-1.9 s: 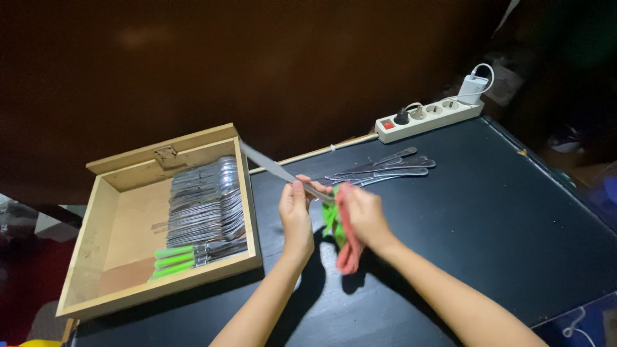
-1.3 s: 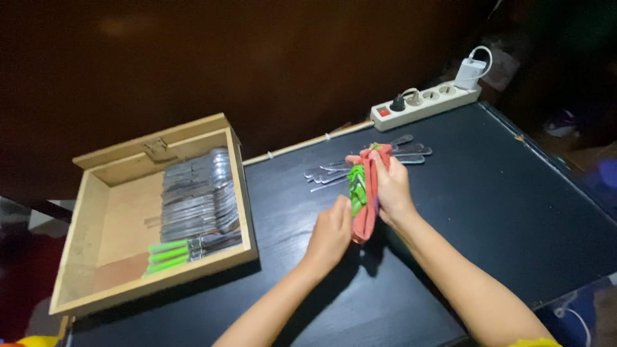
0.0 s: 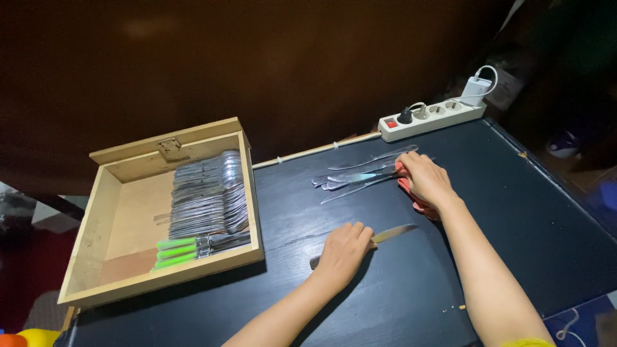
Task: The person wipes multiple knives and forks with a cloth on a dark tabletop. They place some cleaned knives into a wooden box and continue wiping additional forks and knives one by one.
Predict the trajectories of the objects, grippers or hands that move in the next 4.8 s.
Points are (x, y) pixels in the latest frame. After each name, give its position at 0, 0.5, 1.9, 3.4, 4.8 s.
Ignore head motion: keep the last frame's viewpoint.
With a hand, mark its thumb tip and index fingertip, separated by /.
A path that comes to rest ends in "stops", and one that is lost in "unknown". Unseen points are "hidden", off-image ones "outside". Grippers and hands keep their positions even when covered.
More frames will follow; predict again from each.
pink and green cloth: (407, 183) (359, 230) (400, 173) (354, 215) (368, 250)
steel table knife: (378, 174) (339, 172) (378, 210) (361, 173) (301, 196)
left hand: (378, 242)/(367, 240) (349, 219)/(346, 199) (365, 230)/(368, 246) (341, 205)/(349, 203) (280, 180)/(306, 183)
right hand: (408, 173)/(401, 166) (339, 199)/(338, 188) (421, 142)/(408, 152) (356, 179)/(348, 191) (327, 221)/(345, 242)

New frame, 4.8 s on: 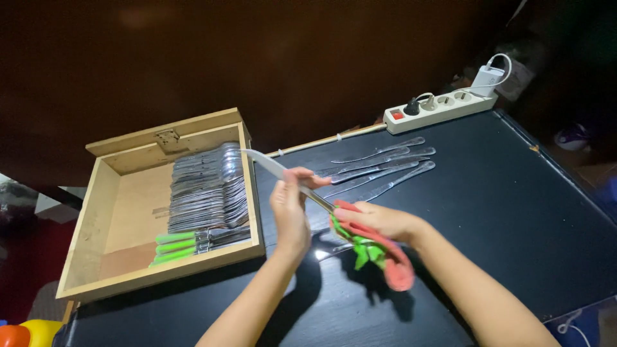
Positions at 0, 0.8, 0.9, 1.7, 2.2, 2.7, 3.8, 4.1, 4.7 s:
pink and green cloth: (372, 245) (379, 176) (407, 158) (403, 177) (397, 177) (390, 190) (397, 178) (371, 205) (389, 172)
steel table knife: (304, 189) (373, 195) (381, 199) (366, 240) (369, 242) (365, 247) (370, 246) stops
steel table knife: (395, 182) hidden hidden (387, 189) (382, 183) (378, 198) (388, 152) (363, 167) (388, 178)
left hand: (282, 172)/(309, 175) (359, 209)/(357, 203) (363, 216)/(361, 211) (377, 236)/(372, 231) (380, 240)/(377, 233) (388, 241)/(384, 236) (371, 219)/(360, 197) (355, 208)/(364, 222) (370, 217)/(365, 237)
right hand: (330, 214)/(348, 236) (374, 146)/(373, 158) (413, 135)/(412, 143) (410, 187)/(400, 176) (404, 188)/(396, 178) (394, 206)/(389, 195) (383, 169)/(379, 157) (358, 165)/(359, 167) (398, 141)/(385, 145)

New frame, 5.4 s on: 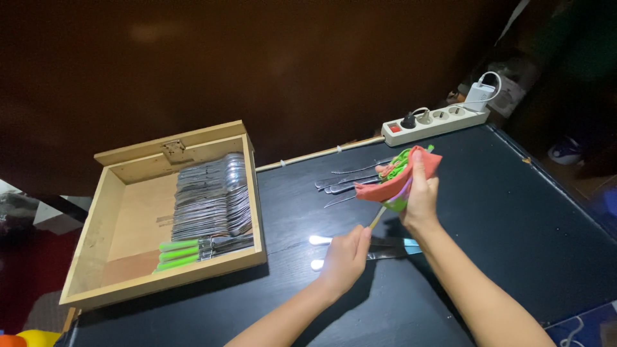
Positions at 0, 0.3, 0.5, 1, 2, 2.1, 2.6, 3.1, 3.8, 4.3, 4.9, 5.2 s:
pink and green cloth: (398, 179) (363, 205) (408, 174) (364, 203) (371, 195) (363, 203) (369, 246) (351, 236) (362, 207) (398, 180) (390, 181) (388, 180)
steel table knife: (386, 205) (373, 194) (386, 212) (373, 192) (378, 165) (354, 173) (326, 203) (307, 190) (355, 200) (364, 211) (369, 244) (369, 242)
left hand: (367, 234)/(366, 247) (358, 237)/(364, 223) (371, 237)/(369, 253) (358, 237)/(359, 244) (342, 210)/(345, 194) (325, 202)/(324, 180) (309, 186)/(331, 187) (296, 186)/(311, 173) (349, 218)/(350, 220) (357, 226)/(353, 229) (375, 246)/(375, 233) (373, 247)/(375, 229)
right hand: (407, 156)/(390, 165) (371, 181)/(362, 187) (424, 149)/(412, 158) (371, 180)/(359, 188) (374, 173)/(368, 183) (352, 183)/(350, 199) (340, 224)/(351, 237) (334, 216)/(345, 237) (349, 185)/(342, 189) (402, 151)/(393, 157) (395, 187)/(387, 177) (395, 188)/(387, 175)

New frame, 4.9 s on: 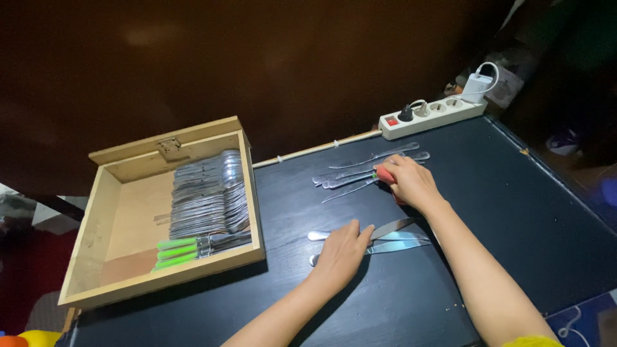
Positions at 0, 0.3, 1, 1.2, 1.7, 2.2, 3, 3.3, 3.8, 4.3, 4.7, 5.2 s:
pink and green cloth: (386, 175) (383, 174) (379, 174) (361, 191) (354, 203) (371, 198) (391, 189) (398, 181) (409, 172) (381, 183) (365, 204) (379, 193)
steel table knife: hidden (373, 176) (368, 180) (355, 190) (356, 189) (371, 197) (372, 212) (375, 210) (371, 203) (369, 209) (368, 199) (372, 209)
left hand: (371, 240)/(371, 227) (370, 241)/(372, 223) (354, 220)/(348, 192) (340, 207)/(340, 205) (347, 224)/(352, 228) (359, 230)/(369, 225) (366, 232)/(358, 238) (365, 231)/(360, 241) (359, 226)/(359, 235) (360, 232)/(366, 242) (363, 232)/(367, 240) (363, 230)/(360, 244)
right hand: (391, 181)/(382, 171) (391, 182)/(383, 170) (382, 177)/(380, 171) (365, 186)/(359, 183) (349, 176)/(342, 180) (370, 165)/(368, 176) (404, 150)/(396, 171) (424, 150)/(401, 165) (444, 152)/(413, 150) (395, 152)/(383, 162) (371, 169)/(365, 188) (392, 164)/(380, 181)

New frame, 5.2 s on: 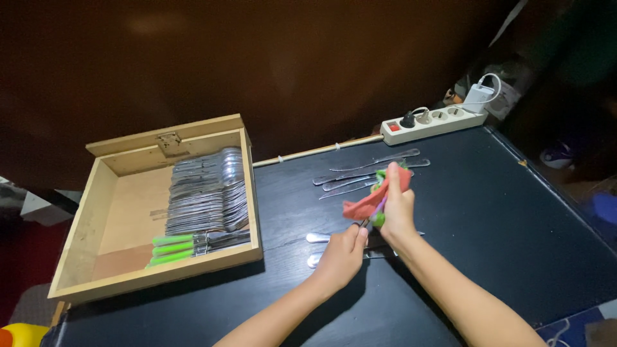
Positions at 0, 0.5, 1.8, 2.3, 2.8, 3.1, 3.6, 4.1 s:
pink and green cloth: (380, 196) (402, 183) (383, 188) (382, 191) (344, 224) (357, 210) (372, 245) (344, 240)
steel table knife: (372, 212) (381, 215) (379, 213) (376, 212) (353, 192) (360, 174) (337, 210) (309, 193)
left hand: (363, 233)/(359, 247) (370, 237)/(366, 250) (371, 236)/(370, 252) (370, 235)/(370, 248) (353, 224)/(353, 239) (338, 198)/(333, 179) (328, 187)/(347, 191) (315, 184)/(328, 175)
right hand: (394, 168)/(382, 184) (429, 152)/(409, 168) (433, 151)/(416, 162) (404, 159)/(390, 171) (332, 192)/(327, 194) (357, 185)/(353, 202) (340, 212)/(351, 232) (330, 212)/(344, 231)

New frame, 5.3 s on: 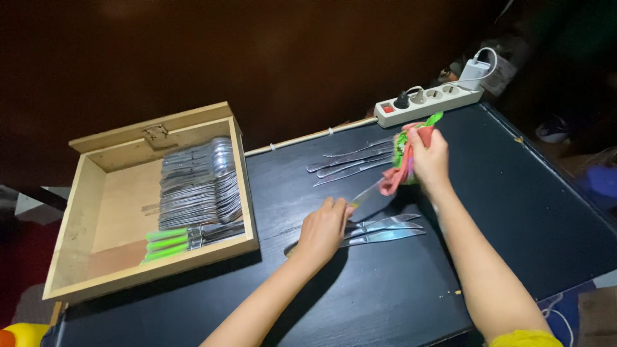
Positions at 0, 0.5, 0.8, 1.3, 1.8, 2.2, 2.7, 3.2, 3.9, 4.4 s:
pink and green cloth: (406, 154) (379, 168) (373, 175) (373, 185) (368, 185) (387, 161) (386, 158) (405, 151) (372, 175) (438, 147)
steel table knife: (345, 211) (348, 229) (347, 229) (350, 227) (356, 226) stops
steel table knife: (361, 170) (366, 173) (365, 182) (369, 190) (362, 161) (359, 160) (381, 180) (394, 184) (379, 178) (369, 180)
left hand: (351, 209)/(345, 215) (367, 225)/(366, 214) (365, 222)/(365, 214) (364, 221)/(364, 212) (356, 212)/(348, 187) (349, 204)/(357, 211) (359, 213)/(358, 230) (366, 219)/(365, 236) (361, 218)/(360, 231) (354, 212)/(353, 228)
right hand: (403, 133)/(404, 134) (384, 174)/(380, 169) (385, 182)/(380, 173) (379, 199)/(375, 184) (366, 187)/(351, 175) (398, 136)/(377, 134) (385, 144)/(374, 149) (410, 136)/(396, 135) (382, 157)/(370, 160) (423, 138)/(412, 132)

